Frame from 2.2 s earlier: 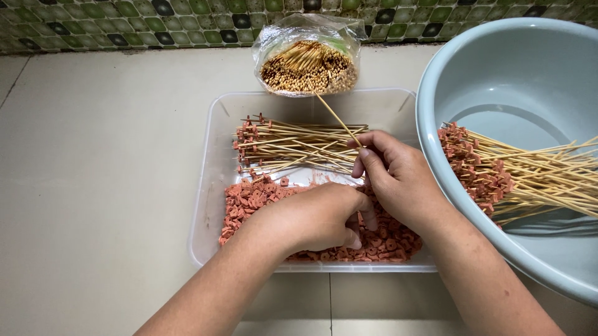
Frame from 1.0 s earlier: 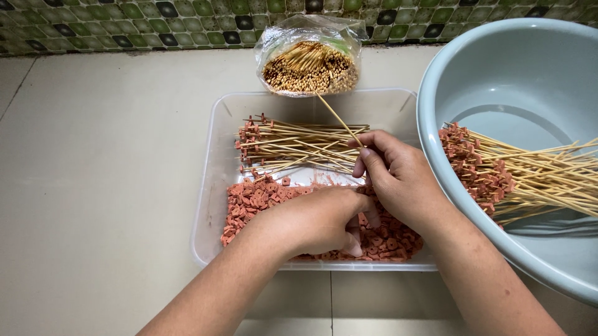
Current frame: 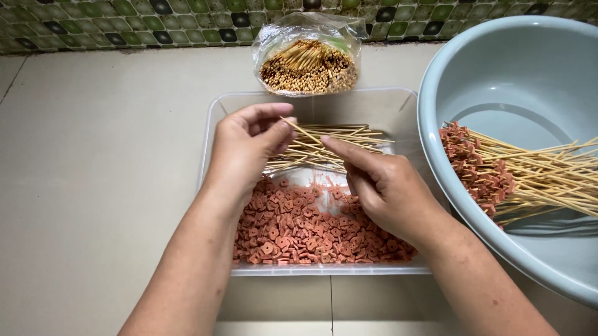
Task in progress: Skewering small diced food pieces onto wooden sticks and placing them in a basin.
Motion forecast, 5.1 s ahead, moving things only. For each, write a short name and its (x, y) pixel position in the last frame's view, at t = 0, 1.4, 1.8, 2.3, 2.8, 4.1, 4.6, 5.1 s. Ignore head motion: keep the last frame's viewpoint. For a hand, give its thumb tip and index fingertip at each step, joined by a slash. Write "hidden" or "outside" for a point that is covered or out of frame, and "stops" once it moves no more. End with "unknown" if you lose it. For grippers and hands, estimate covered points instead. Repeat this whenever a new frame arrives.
small pink food slice: (283, 120) (283, 123) (285, 123) (296, 127) (276, 118) (269, 123) hidden hidden
left hand: (293, 125)/(292, 107) (284, 122)/(287, 115) (288, 124)/(290, 112) (300, 130)/(299, 120) (288, 121)/(284, 110) (280, 130)/(279, 115) (314, 96)/(305, 92) (273, 72)/(288, 67)
right hand: (352, 172)/(323, 140) (356, 175)/(322, 144) (356, 175)/(324, 145) (358, 174)/(328, 144) (368, 166)/(356, 162) (352, 186)/(343, 145) (352, 185)/(341, 150) (352, 184)/(342, 150)

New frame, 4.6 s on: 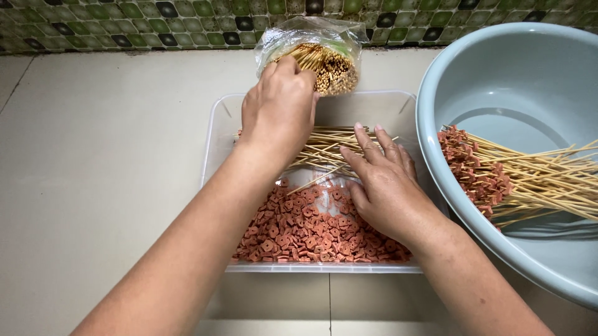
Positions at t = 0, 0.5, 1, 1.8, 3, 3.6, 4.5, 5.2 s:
wooden skewer: hidden hidden hidden hidden (298, 121) (320, 143) (318, 151) (318, 152)
left hand: (315, 97)/(306, 93) (274, 74)/(290, 69) (277, 72)/(289, 71) (275, 71)/(283, 67) (230, 84)/(239, 90) (343, 207)/(332, 200) (326, 253)/(326, 233) (314, 227)/(318, 228)
right hand: (351, 185)/(341, 150) (352, 184)/(342, 151) (351, 185)/(341, 156) (350, 185)/(340, 158) (336, 166)/(336, 120) (354, 167)/(336, 145) (351, 174)/(331, 153) (350, 175)/(331, 153)

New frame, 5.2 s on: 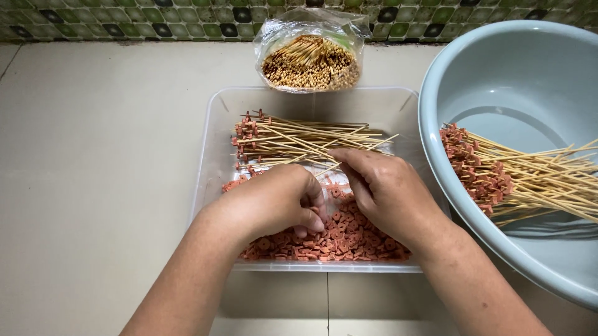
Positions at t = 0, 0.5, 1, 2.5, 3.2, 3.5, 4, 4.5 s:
wooden skewer: (320, 149) (318, 150) (319, 150) (314, 149) (319, 150) (322, 150) (322, 118) (323, 128)
small pink food slice: (315, 211) (317, 213) (312, 205) (264, 118) (283, 126) hidden hidden hidden
left hand: (315, 227)/(319, 227) (311, 222)/(327, 218) (282, 206)/(326, 216) (268, 119)/(257, 103) (293, 130)/(288, 124) (302, 150)/(302, 144) (288, 120)/(294, 117) (305, 126)/(281, 112)
right hand: (352, 173)/(333, 151) (349, 173)/(332, 151) (351, 171)/(331, 151) (356, 178)/(324, 149) (354, 175)/(327, 148) (345, 171)/(328, 145) (361, 164)/(347, 113) (353, 163)/(348, 112)

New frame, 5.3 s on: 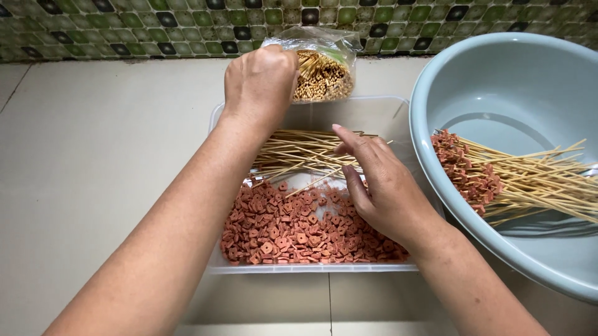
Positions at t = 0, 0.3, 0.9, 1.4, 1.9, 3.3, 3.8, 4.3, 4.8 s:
wooden skewer: hidden hidden hidden hidden (310, 33) (317, 118) (317, 121) stops
left hand: (277, 66)/(284, 77) (297, 70)/(291, 74) (285, 65)/(288, 55) (288, 35)/(285, 34) (287, 1)/(280, 1) (353, 221)/(340, 212) (341, 254)/(331, 229) (342, 243)/(333, 233) (330, 231)/(342, 242)
right hand: (347, 171)/(335, 129) (345, 172)/(332, 135) (346, 174)/(327, 145) (347, 174)/(328, 147) (349, 165)/(343, 119) (350, 157)/(347, 149) (351, 156)/(345, 151) stops

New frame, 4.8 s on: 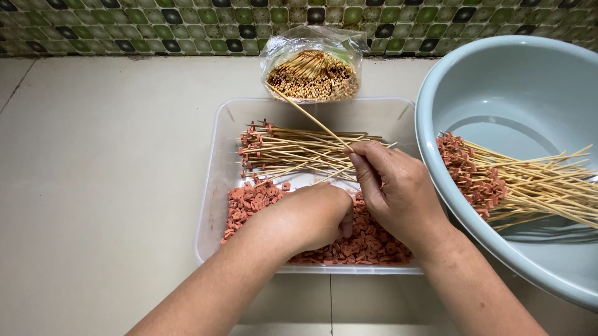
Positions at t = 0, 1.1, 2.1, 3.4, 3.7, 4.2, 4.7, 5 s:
left hand: (333, 231)/(345, 242) (332, 246)/(349, 228) (317, 211)/(334, 200) (331, 255)/(339, 249) (333, 248)/(338, 246) (336, 253)/(343, 239) (338, 243)/(355, 242) (342, 245)/(354, 243)

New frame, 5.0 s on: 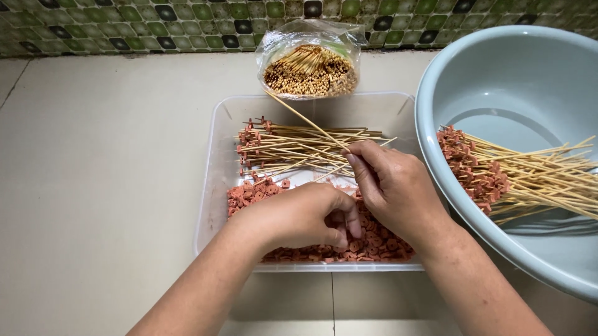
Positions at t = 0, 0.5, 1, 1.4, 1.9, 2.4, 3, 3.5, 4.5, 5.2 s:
wooden skewer: (316, 127) (314, 130) (315, 141) (312, 146) (315, 149) (321, 149) (319, 152) (322, 129) hidden hidden
small pink food slice: hidden hidden hidden (262, 123) (265, 123) (278, 126) hidden hidden hidden hidden
left hand: (342, 243)/(354, 240) (356, 247)/(367, 238) (289, 129)/(290, 116) (267, 129)/(257, 111) (263, 129)/(256, 112) (278, 133)/(277, 117) (295, 136)/(299, 123) (272, 126)/(282, 129) (277, 70)/(282, 77) (338, 63)/(338, 54)
right hand: (350, 160)/(349, 155) (351, 160)/(341, 160) (353, 167)/(329, 139) (352, 170)/(325, 146) (352, 173)/(327, 150) (355, 169)/(331, 148) (353, 171)/(327, 151) (356, 161)/(341, 136) (355, 164)/(338, 150) (360, 166)/(339, 149)

